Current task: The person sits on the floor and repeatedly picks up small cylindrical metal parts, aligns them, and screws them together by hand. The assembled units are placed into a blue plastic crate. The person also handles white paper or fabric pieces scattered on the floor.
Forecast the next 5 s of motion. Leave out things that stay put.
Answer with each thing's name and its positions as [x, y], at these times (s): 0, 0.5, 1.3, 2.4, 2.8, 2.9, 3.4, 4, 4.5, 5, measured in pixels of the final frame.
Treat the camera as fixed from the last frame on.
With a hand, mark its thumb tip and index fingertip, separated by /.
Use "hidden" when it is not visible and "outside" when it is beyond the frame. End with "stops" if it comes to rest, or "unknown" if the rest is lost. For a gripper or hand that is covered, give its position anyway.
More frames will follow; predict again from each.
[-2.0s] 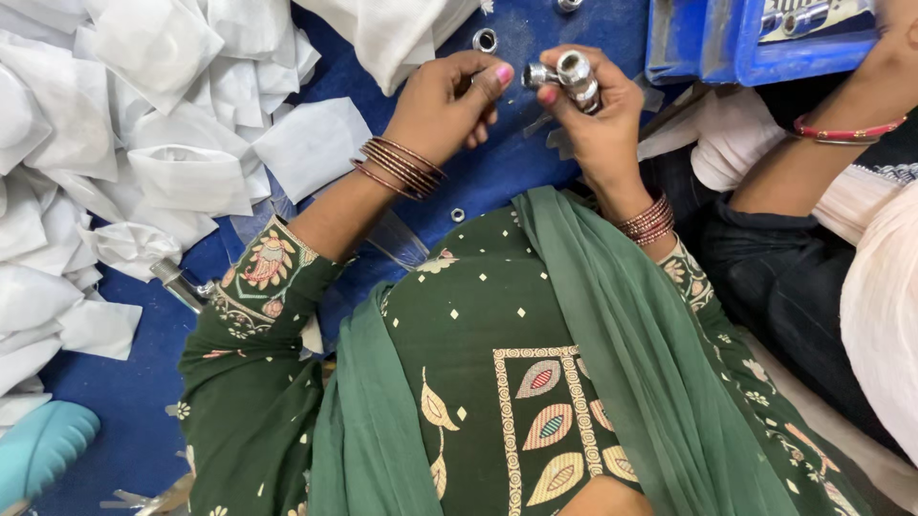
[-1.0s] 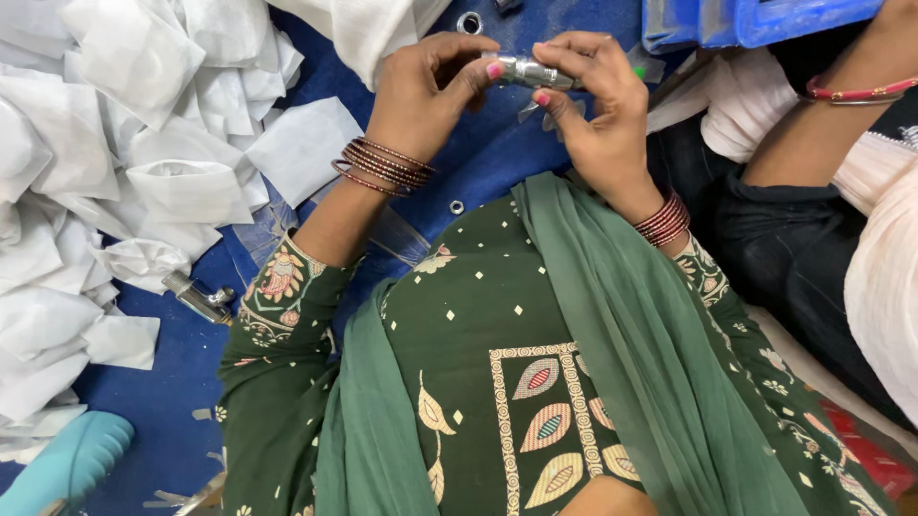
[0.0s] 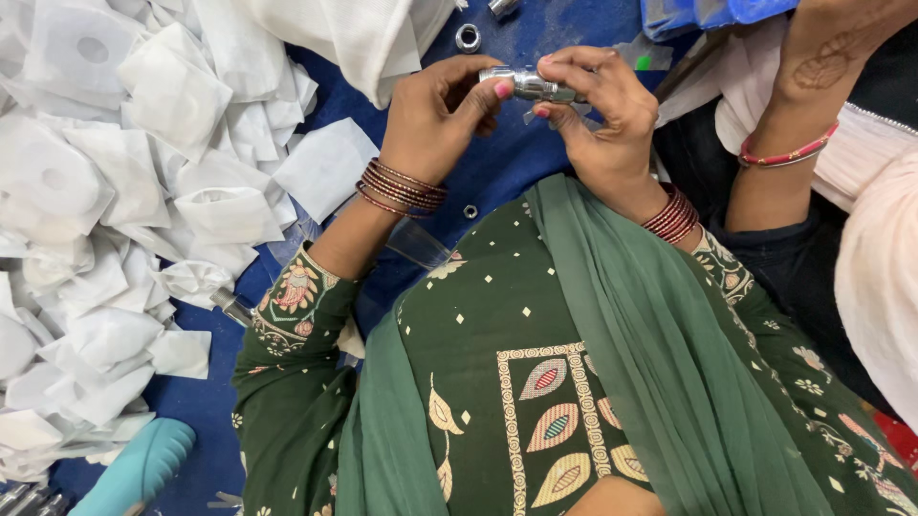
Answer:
chrome valve body: [546, 89] [550, 97] [558, 93] [541, 132] [557, 126] [559, 123] [593, 67] [593, 85] [601, 74] [595, 95]
chrome conical cap: [496, 80] [498, 88] [502, 80] [512, 119] hidden hidden hidden hidden hidden hidden
chrome conical cap: hidden hidden hidden hidden hidden [543, 23] [530, 69] [540, 96] hidden hidden
left hand: [508, 92]/[501, 71] [514, 109]/[515, 57] [511, 98]/[511, 47] [526, 130]/[541, 89] [523, 22]/[517, 21] [522, 32]/[517, 27] [505, 63]/[524, 70] [542, 112]/[537, 69] unknown
right hand: [530, 108]/[547, 63] [539, 108]/[530, 72] [534, 114]/[545, 62] [536, 154]/[525, 113] [545, 151]/[530, 117] [547, 146]/[535, 112] [574, 97]/[563, 69] [557, 111]/[563, 70] [603, 87]/[584, 56] [597, 107]/[577, 79]

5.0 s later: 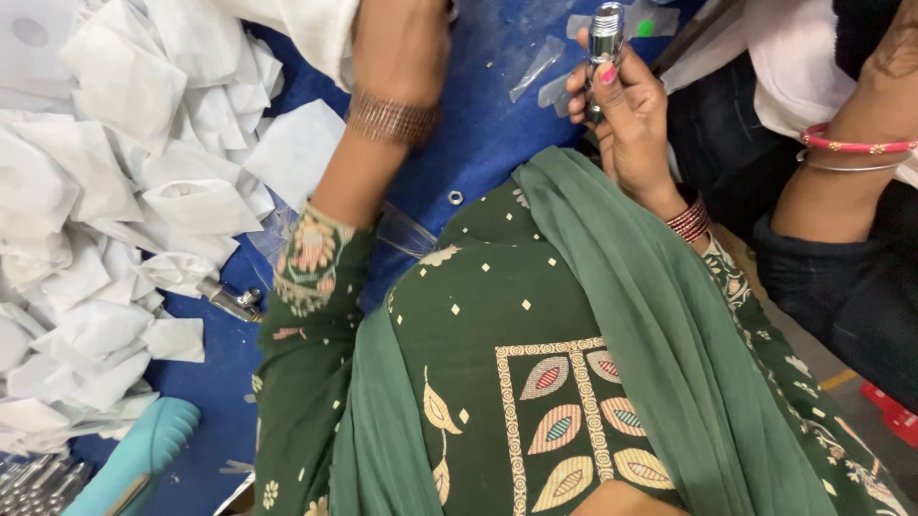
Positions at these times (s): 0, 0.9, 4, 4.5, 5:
chrome valve body: [602, 54] [586, 55] [580, 70] [609, 68] [625, 58]
left hand: [431, 7]/[434, 1] [447, 25]/[471, 29] unknown
right hand: [604, 69]/[582, 35] [587, 67]/[565, 41] [572, 96]/[562, 62] [587, 89]/[584, 63] [600, 68]/[580, 39]

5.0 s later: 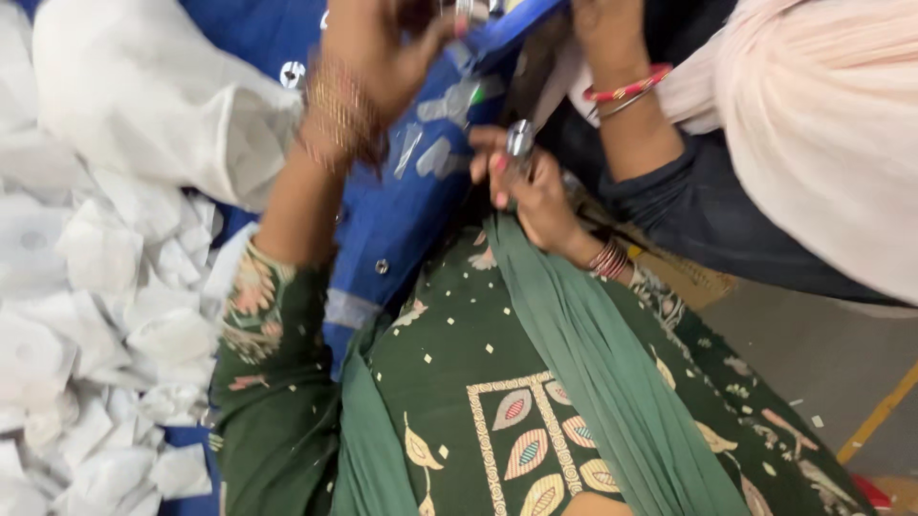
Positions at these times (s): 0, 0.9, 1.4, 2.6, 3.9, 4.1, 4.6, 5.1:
chrome valve body: [516, 148] [501, 160] [468, 163] [458, 175] [449, 196] [465, 201] [473, 205] [465, 209]
chrome conical cap: hidden [442, 179] [419, 172] [411, 188] [410, 201] [415, 208] [421, 212] [411, 217]
right hand: [497, 162]/[479, 145] [467, 183]/[462, 152] [470, 171]/[455, 132] [464, 192]/[439, 173] [444, 214]/[438, 180] [445, 219]/[438, 185] [453, 213]/[446, 192] [454, 212]/[441, 207]

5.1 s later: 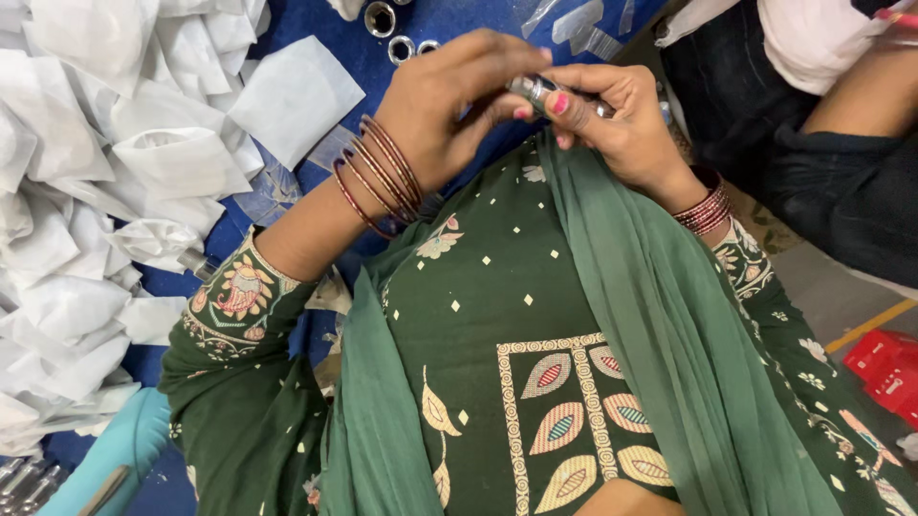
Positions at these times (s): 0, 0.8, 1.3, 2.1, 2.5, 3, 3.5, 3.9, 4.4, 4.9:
chrome valve body: [565, 102] [575, 83] [614, 96] [602, 89] [774, 7] outside [637, 88] [584, 130] [584, 132] [614, 92]
chrome conical cap: [524, 87] [543, 55] [626, 57] hidden hidden hidden hidden hidden hidden hidden
left hand: [523, 116]/[548, 64] [550, 94]/[569, 13] [625, 65]/[653, 9] outside outside outside unknown
right hand: [555, 100]/[532, 89] [570, 82]/[551, 61] [599, 95]/[580, 59] [623, 113]/[585, 77] [715, 30]/[693, 13] [707, 3]/outside [655, 93]/[623, 53] [601, 143]/[570, 109] [602, 142]/[567, 112] [619, 119]/[589, 83]

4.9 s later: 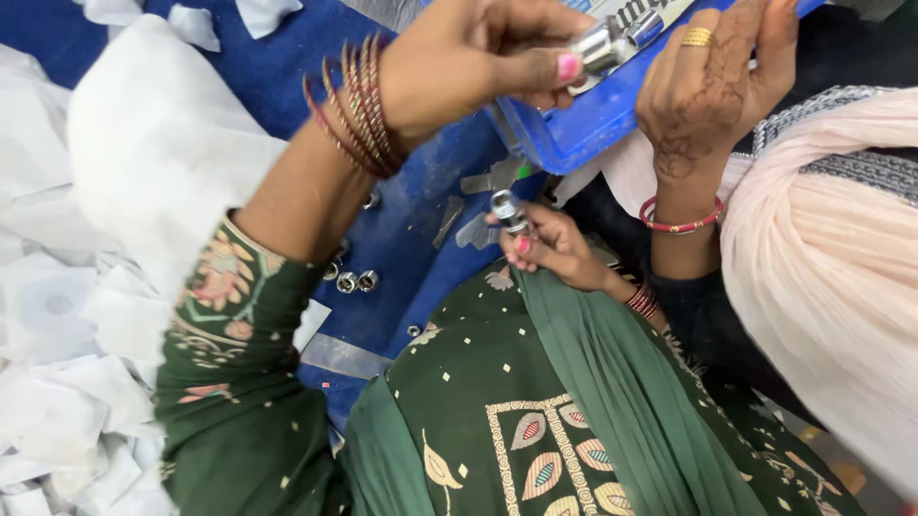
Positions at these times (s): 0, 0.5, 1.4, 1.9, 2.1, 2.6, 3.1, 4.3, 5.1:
chrome valve body: [514, 222] [570, 158] [543, 167] [510, 212] [501, 209] [512, 225] [498, 233] [500, 231] [508, 246]
chrome conical cap: [600, 50] [526, 186] [489, 191] [466, 200] [464, 207] [458, 216] [457, 235] [452, 224] [463, 238]
left hand: [575, 74]/[604, 37] [509, 204]/[516, 178] [484, 205]/[482, 169] [454, 204]/[454, 185] [455, 203]/[455, 189] [451, 219]/[448, 197] [455, 240]/[455, 214] [458, 240]/[464, 208] [465, 245]/[470, 222]
right hand: [521, 243]/[497, 217] [564, 192]/[538, 155] [533, 197]/[522, 157] [495, 230]/[494, 186] [505, 222]/[491, 191] [493, 239]/[488, 200] [505, 246]/[483, 214] [482, 247]/[483, 216] [485, 257]/[484, 228]

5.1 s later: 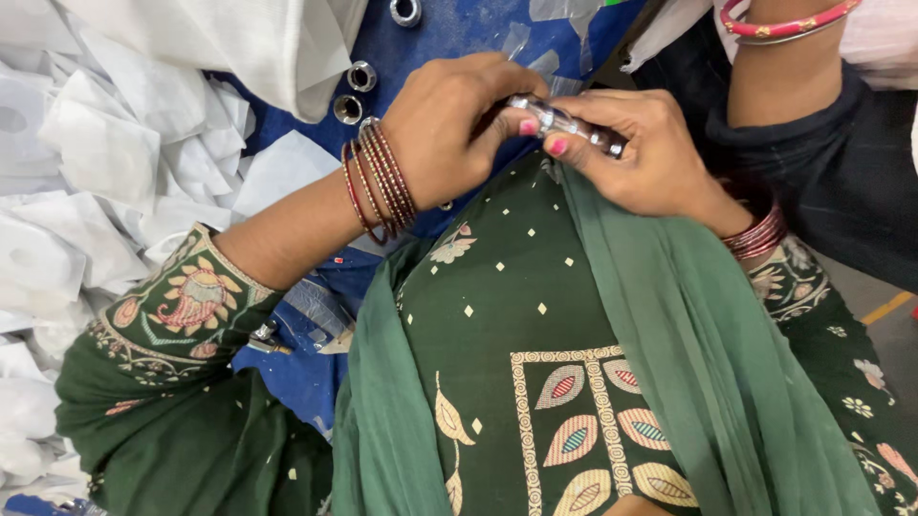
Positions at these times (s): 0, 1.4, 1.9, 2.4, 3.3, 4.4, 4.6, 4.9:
chrome valve body: [577, 130] [580, 119] [592, 123] [577, 137] [608, 81] [598, 105] stops
chrome conical cap: [526, 110] [530, 99] [546, 107] [547, 127] [559, 58] [561, 88] stops
left hand: [528, 120]/[539, 89] [536, 119]/[551, 75] [553, 144]/[556, 86] [571, 69]/[563, 68] [531, 90]/[570, 31] [557, 95]/[559, 71] [558, 108]/[563, 43] [550, 85]/[546, 66]
right hand: [545, 142]/[549, 105] [554, 142]/[566, 87] [572, 151]/[556, 130] [550, 167]/[562, 115] [575, 106]/[588, 43] [565, 128]/[553, 87] [565, 126]/[558, 84] [568, 125]/[577, 71]

